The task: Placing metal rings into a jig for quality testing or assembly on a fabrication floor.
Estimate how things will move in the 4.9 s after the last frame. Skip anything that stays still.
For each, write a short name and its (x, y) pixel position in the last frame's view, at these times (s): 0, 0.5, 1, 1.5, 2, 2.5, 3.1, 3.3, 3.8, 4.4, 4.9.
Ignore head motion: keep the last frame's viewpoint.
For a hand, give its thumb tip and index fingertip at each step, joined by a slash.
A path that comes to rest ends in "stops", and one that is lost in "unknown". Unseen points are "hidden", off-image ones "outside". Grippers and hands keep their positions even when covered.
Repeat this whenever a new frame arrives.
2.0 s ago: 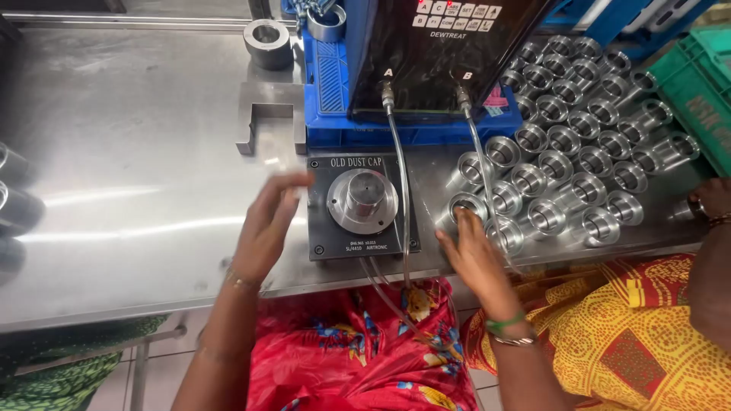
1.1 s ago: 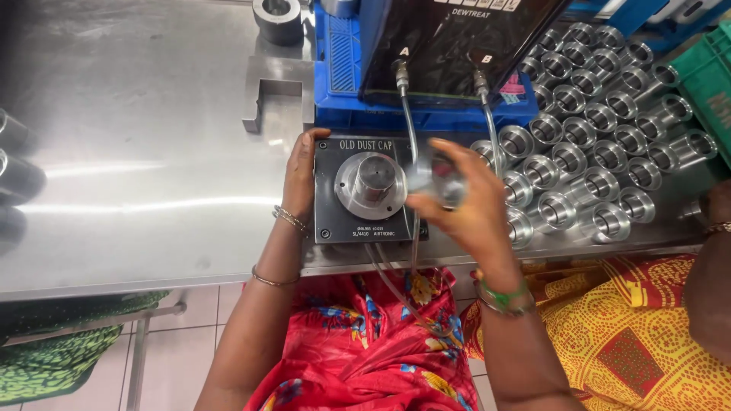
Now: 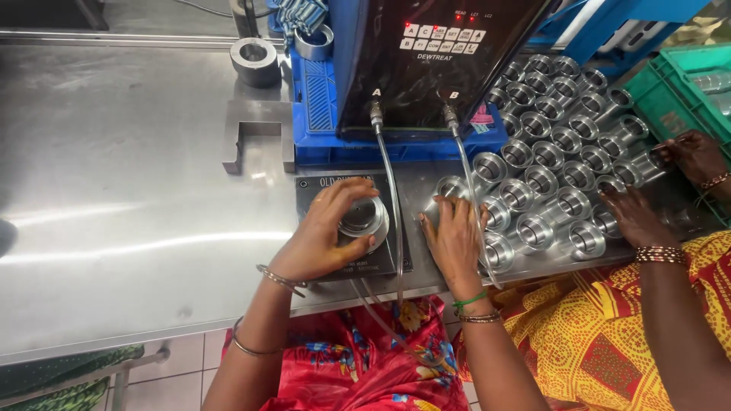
shiny metal ring: (361, 217) (369, 217) (353, 190) (264, 182) (251, 161) (248, 157) (84, 236) stops
shiny metal ring: (451, 192) (430, 222) (427, 222) (419, 218) (346, 219) (352, 217) (352, 217) (362, 221) (359, 222) (254, 188) (255, 177)
shiny metal ring: (496, 251) (496, 251) (496, 251) (496, 251) (496, 251) (496, 251) (444, 260) (443, 261) (449, 259) (443, 260) (344, 222)
left hand: (376, 246)/(370, 191) (389, 260)/(369, 187) (372, 229)/(339, 198) (288, 198)/(260, 196) (275, 186)/(264, 171) (268, 180)/(256, 166) (310, 196)/(278, 173) (395, 258)/(363, 191) (382, 259)/(364, 197) (279, 200)/(250, 191) (281, 199)/(265, 187)
right hand: (420, 217)/(440, 197) (410, 239)/(433, 200) (407, 239)/(429, 200) (393, 234)/(411, 187) (321, 246)/(338, 190) (437, 265)/(449, 254) (420, 267)/(445, 237) (421, 267)/(445, 237) (422, 263)/(453, 235) (428, 268)/(440, 235) (314, 239)/(326, 194)

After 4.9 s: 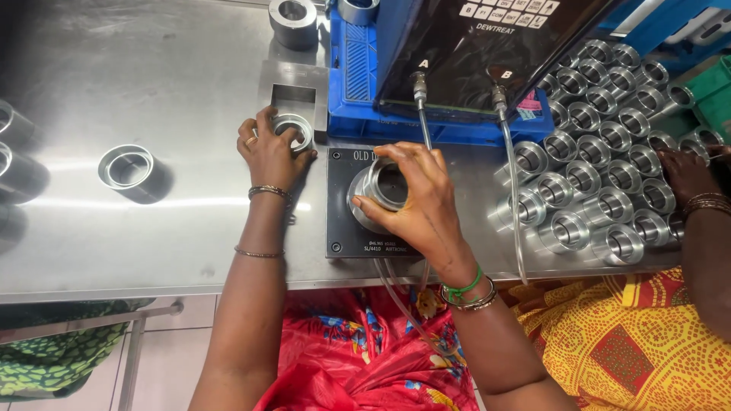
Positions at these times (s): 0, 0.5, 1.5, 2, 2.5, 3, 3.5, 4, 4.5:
shiny metal ring: (291, 132) (296, 129) (295, 132) (295, 122) (269, 163) (199, 171) stops
shiny metal ring: (388, 185) (394, 186) (377, 167) (379, 170) (379, 170) (386, 173) (388, 165) (286, 146) (287, 133)
shiny metal ring: (527, 209) (527, 209) (527, 209) (528, 207) (487, 223) (489, 222) (489, 222) (489, 223) (420, 173)
left hand: (315, 158)/(301, 144) (315, 158)/(303, 137) (312, 154)/(299, 139) (309, 152)/(305, 135) (295, 182)/(268, 165) (415, 201)/(398, 142) (422, 200)/(401, 143) (314, 160)/(288, 149) (308, 161)/(298, 143)
right hand: (358, 199)/(378, 152) (369, 266)/(398, 193) (366, 247)/(372, 172) (470, 224)/(499, 202) (462, 229)/(495, 200) (462, 229)/(494, 201) (462, 230)/(493, 202) (460, 229)/(496, 200) (392, 192)/(420, 136)

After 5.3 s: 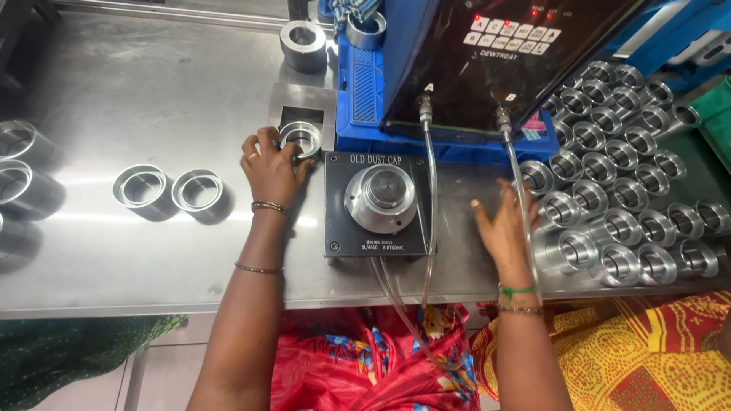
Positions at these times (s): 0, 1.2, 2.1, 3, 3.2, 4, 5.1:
shiny metal ring: (299, 139) (170, 160) (178, 148) stops
shiny metal ring: (386, 190) (386, 190) (389, 192) (307, 163) (302, 156) (302, 135) (185, 164)
shiny metal ring: (535, 177) (498, 200) (498, 202) (477, 204) (483, 214) (387, 190) (409, 190)
shiny metal ring: (574, 249) (574, 249) (574, 249) (574, 249) (574, 249) (574, 249) (509, 244)
left hand: (312, 167)/(300, 156) (194, 177)/(164, 179) (406, 227)/(398, 166) (327, 186)/(304, 172) (320, 182)/(310, 165) (314, 160)/(298, 150) (441, 219)/(424, 163)
right hand: (474, 205)/(500, 182) (469, 211)/(497, 192) (468, 214)/(502, 190) (454, 219)/(484, 184) (473, 218)/(491, 194) (365, 226)/(395, 162) (475, 251)/(501, 233)

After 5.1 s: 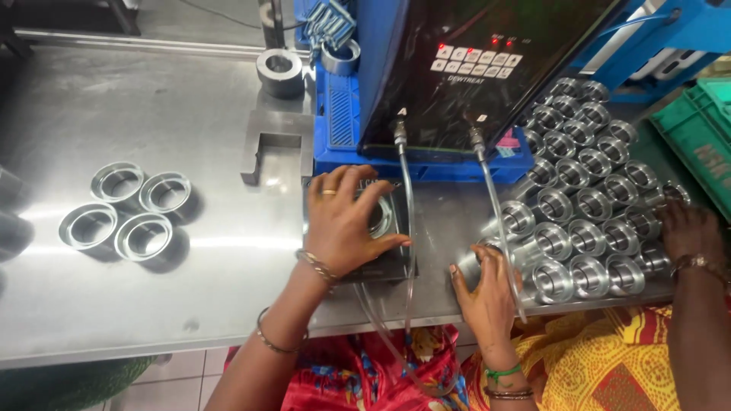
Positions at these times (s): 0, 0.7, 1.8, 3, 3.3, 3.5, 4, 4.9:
shiny metal ring: (376, 215) (376, 213) (276, 173) (208, 190) (209, 192) (210, 193) (204, 201) (204, 201)
shiny metal ring: (479, 261) (480, 262) (474, 265) (439, 255) (352, 211) (347, 216) (370, 217) (369, 217)
shiny metal ring: (515, 219) (515, 219) (515, 219) (515, 219) (515, 219) (515, 219) (515, 219) (481, 244)
left hand: (411, 240)/(390, 187) (395, 247)/(376, 188) (296, 201)/(288, 181) (239, 193)/(212, 187) (241, 193)/(213, 187) (242, 193)/(216, 188) (405, 257)/(374, 192) (388, 247)/(369, 192)
right hand: (451, 268)/(475, 249) (454, 267)/(474, 248) (451, 267)/(475, 249) (422, 264)/(446, 217) (328, 229)/(345, 181) (324, 234)/(340, 191) (453, 224)/(472, 204) (456, 254)/(487, 227)

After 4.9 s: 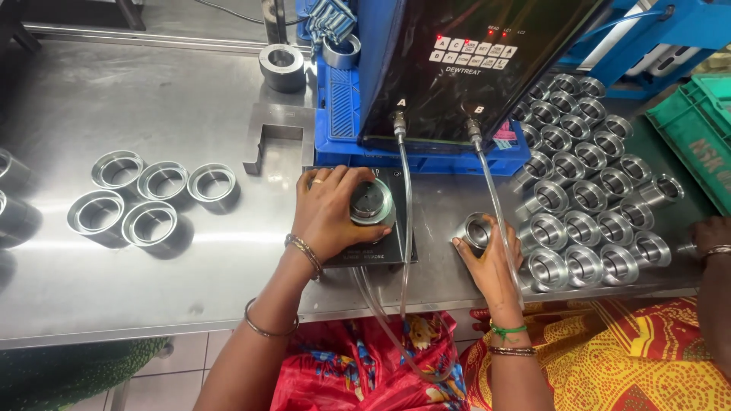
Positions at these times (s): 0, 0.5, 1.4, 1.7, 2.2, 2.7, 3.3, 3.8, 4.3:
shiny metal ring: (369, 202) (259, 162) (278, 149) (276, 151) (200, 235) (170, 224) stops
shiny metal ring: (477, 232) (478, 231) (473, 230) (475, 231) (475, 236) (412, 208) (361, 196) (373, 199) (365, 199)
shiny metal ring: (547, 269) (547, 269) (547, 269) (547, 269) (547, 269) (547, 269) (547, 269) (547, 269) (492, 248)
left hand: (387, 233)/(368, 179) (290, 177)/(254, 172) (285, 176)/(284, 158) (289, 176)/(277, 161) (233, 246)/(202, 244) (331, 192)/(328, 178) (324, 187)/(324, 175) (409, 231)/(380, 177) (341, 218)/(312, 171)
right hand: (453, 243)/(484, 218) (451, 243)/(482, 217) (450, 244)/(477, 218) (450, 243)/(479, 218) (447, 249)/(483, 215) (385, 228)/(417, 177) (347, 223)/(374, 168) (472, 264)/(497, 245) (440, 259)/(448, 247)

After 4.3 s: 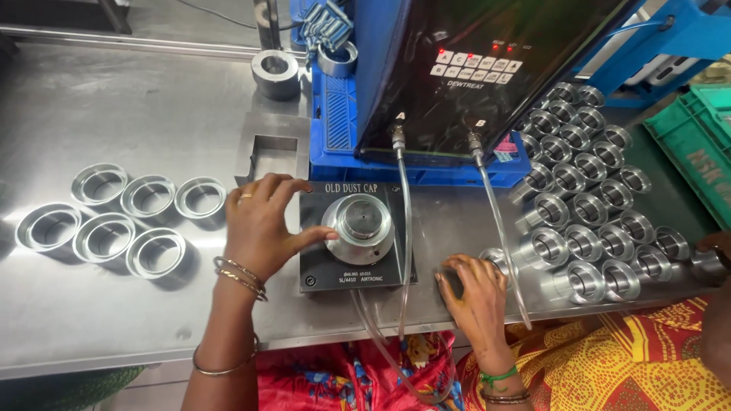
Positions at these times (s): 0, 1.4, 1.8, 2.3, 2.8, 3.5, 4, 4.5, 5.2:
shiny metal ring: (362, 219) (274, 185) (272, 207) (276, 164) (231, 245) (188, 233) stops
shiny metal ring: (492, 266) (474, 266) (473, 267) (468, 268) (468, 268) (465, 273) (361, 209) (366, 209) (372, 219)
left hand: (337, 240)/(306, 190) (315, 208)/(269, 204) (300, 233)/(280, 219) (288, 192)/(282, 177) (263, 262)/(230, 246) (331, 187)/(325, 176) (305, 176)/(322, 180) (307, 172)/(325, 175) (393, 258)/(363, 189)
right hand: (439, 278)/(447, 266) (450, 271)/(476, 251) (448, 272)/(473, 250) (446, 273)/(469, 250) (444, 273)/(467, 250) (445, 280)/(470, 249) (334, 230)/(356, 174) (367, 219)/(398, 173) (463, 270)/(487, 249)

